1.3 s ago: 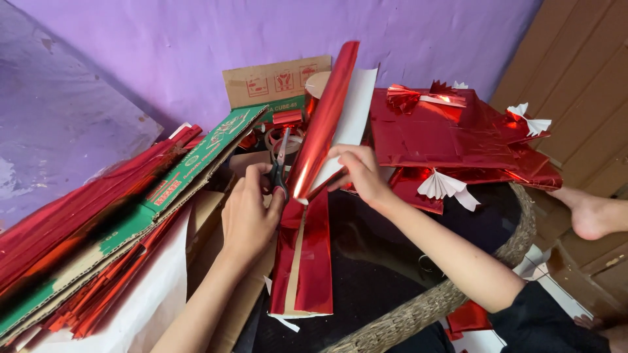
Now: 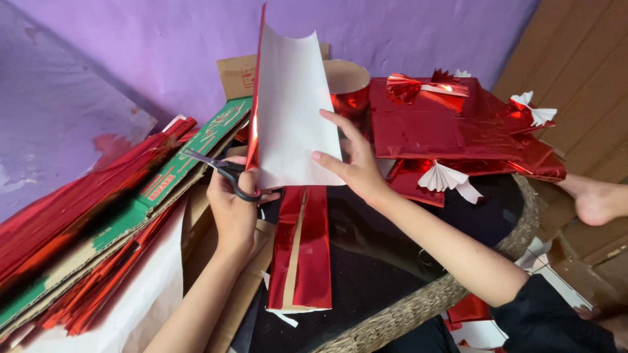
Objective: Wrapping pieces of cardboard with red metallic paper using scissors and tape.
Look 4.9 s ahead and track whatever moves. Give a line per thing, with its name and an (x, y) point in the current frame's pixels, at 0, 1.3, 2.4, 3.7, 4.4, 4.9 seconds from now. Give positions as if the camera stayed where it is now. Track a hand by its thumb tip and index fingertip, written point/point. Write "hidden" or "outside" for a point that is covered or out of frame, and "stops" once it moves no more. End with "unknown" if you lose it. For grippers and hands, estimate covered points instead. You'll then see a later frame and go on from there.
black-handled scissors: (222, 168) (212, 158) (236, 162) (280, 188) stops
red metallic paper sheet with white back: (291, 113) (309, 128) (315, 144) (331, 126) stops
left hand: (257, 168)/(248, 161) (249, 158)/(247, 151) (267, 160)/(262, 164) (272, 214)/(275, 175) (269, 211)/(276, 190) (271, 213)/(276, 191)
right hand: (314, 155)/(323, 110) (309, 161)/(341, 114) (318, 163)/(318, 126) (324, 157)/(332, 104) (324, 156)/(332, 103) (320, 161)/(326, 109)

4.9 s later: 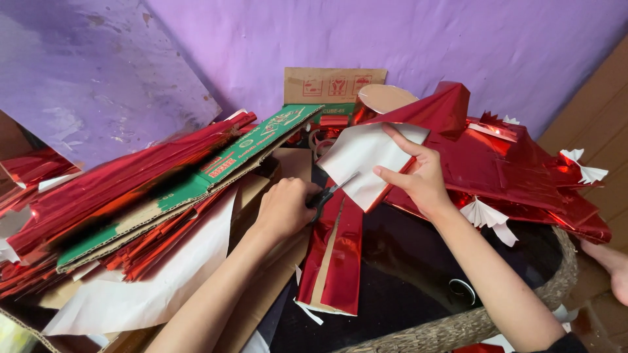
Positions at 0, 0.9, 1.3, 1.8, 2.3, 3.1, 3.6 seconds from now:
red metallic paper sheet with white back: (387, 146) (378, 153) (375, 149) (375, 153) (371, 156) (380, 141) (377, 145)
left hand: (312, 214)/(319, 195) (317, 216)/(319, 207) (319, 214)/(315, 183) (336, 222)/(333, 211) (347, 220)/(339, 212) (337, 218)/(342, 198) (340, 216)/(342, 206)
right hand: (372, 174)/(386, 127) (360, 185)/(372, 145) (365, 171)/(380, 135) (361, 187)/(374, 143) (358, 193)/(365, 152) (372, 168)/(386, 134) (363, 174)/(373, 146)

